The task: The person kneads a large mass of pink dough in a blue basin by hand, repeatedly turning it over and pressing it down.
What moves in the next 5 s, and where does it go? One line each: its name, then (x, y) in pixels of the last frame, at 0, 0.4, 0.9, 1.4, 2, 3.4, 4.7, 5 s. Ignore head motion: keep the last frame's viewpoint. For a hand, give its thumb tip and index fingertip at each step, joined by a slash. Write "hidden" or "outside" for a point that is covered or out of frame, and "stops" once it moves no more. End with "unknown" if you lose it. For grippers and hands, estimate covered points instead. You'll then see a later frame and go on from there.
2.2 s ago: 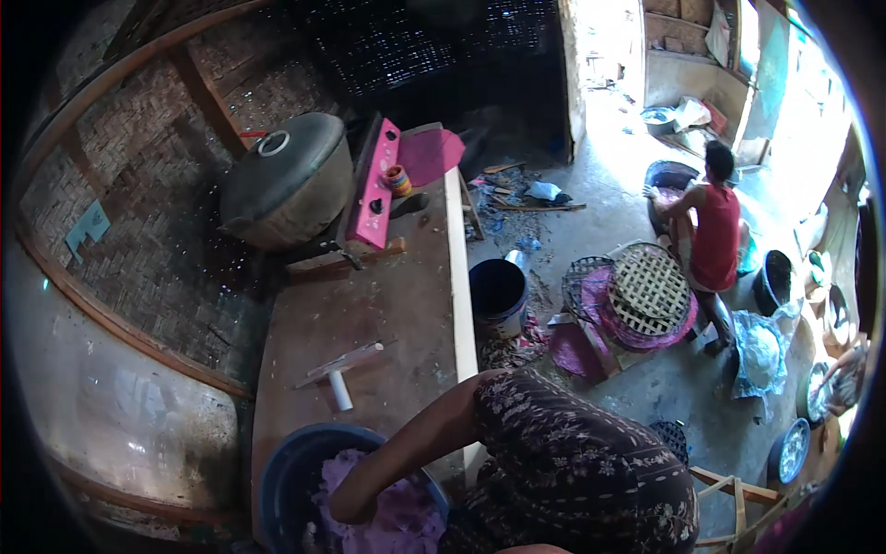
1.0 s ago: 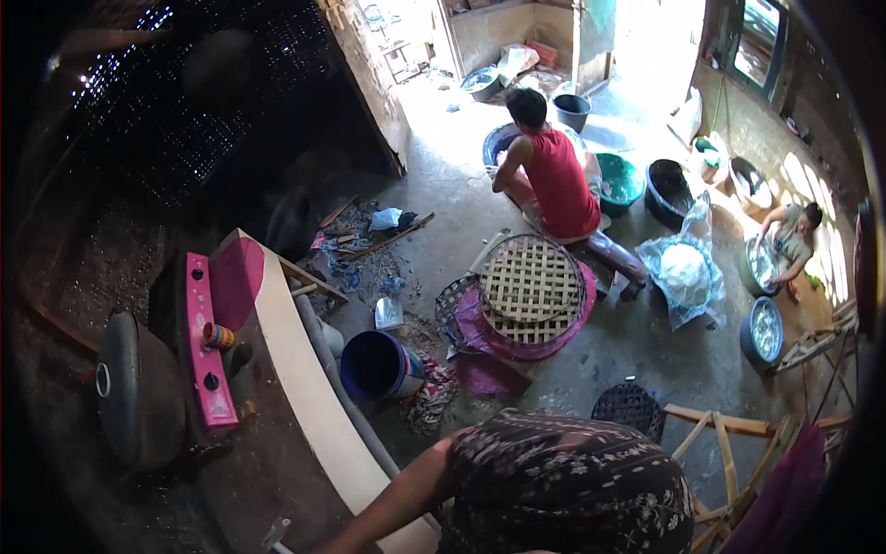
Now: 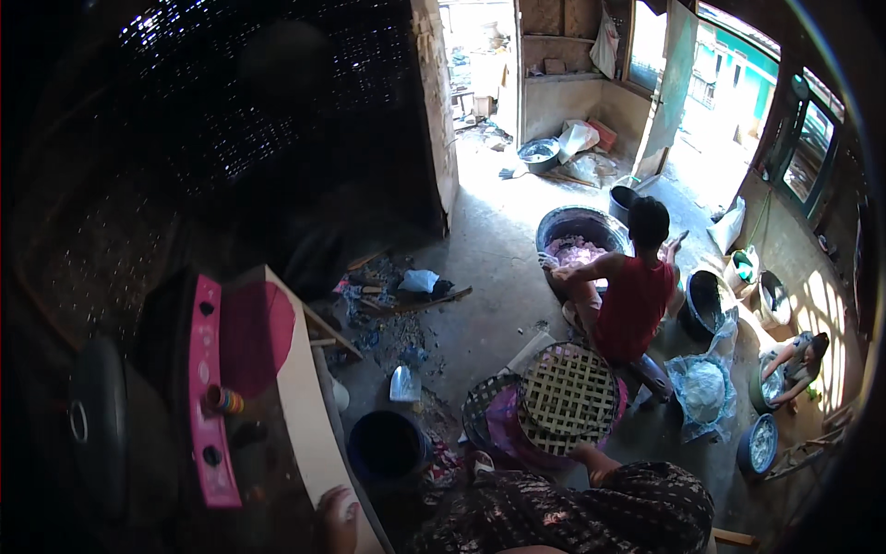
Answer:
left hand: (350, 504)/(347, 493) (372, 436)/(373, 431) (355, 329)/(355, 331) (390, 277)/(390, 278) (427, 263)/(424, 266) (458, 210)/(455, 215) (491, 233)/(488, 236) (498, 243)/(496, 246)
right hand: (567, 454)/(571, 452) (560, 386)/(566, 388) (537, 390)/(544, 394) (526, 334)/(532, 340) (570, 328)/(570, 333) (547, 300)/(545, 304) (522, 396)/(517, 395) (493, 417)/(488, 418)

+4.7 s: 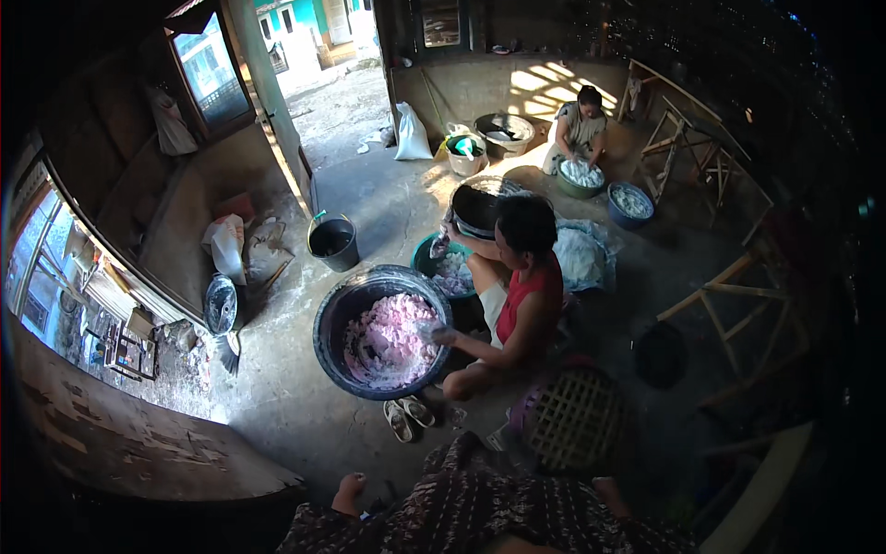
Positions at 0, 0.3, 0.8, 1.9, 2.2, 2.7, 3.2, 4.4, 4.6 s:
left hand: (367, 482)/(367, 483) (385, 477)/(383, 476) (377, 494)/(373, 492) (400, 521)/(396, 520) (401, 526)/(397, 525) (403, 527)/(399, 527) (388, 542)/(383, 541) outside outside
right hand: (597, 477)/(598, 483) (604, 498)/(605, 502) (595, 479)/(598, 482) (612, 463)/(616, 463) (610, 449)/(613, 450) (610, 443)/(613, 445) (578, 430)/(580, 433) (394, 364)/(397, 357) (353, 387)/(352, 379)

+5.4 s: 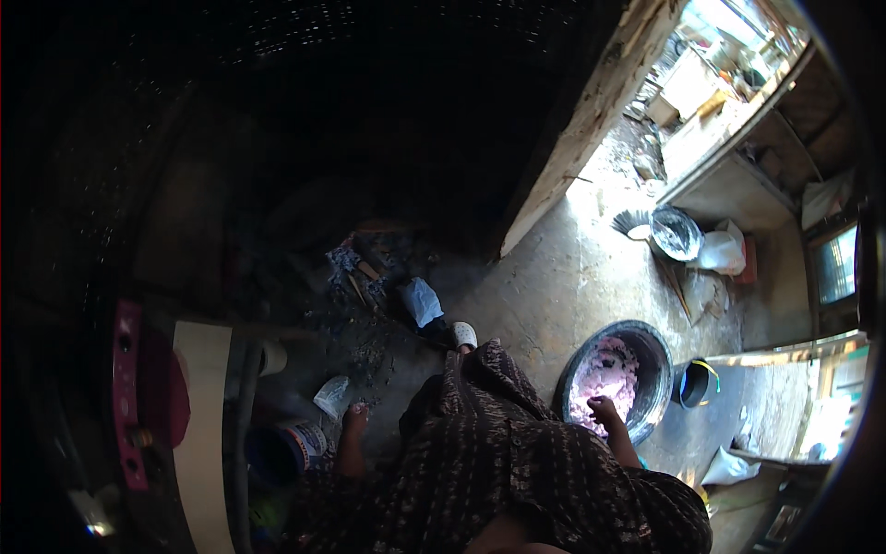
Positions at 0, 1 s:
left hand: (365, 403)/(363, 404) (470, 491)/(467, 494)
right hand: (586, 401)/(588, 400) (521, 275)/(524, 274)

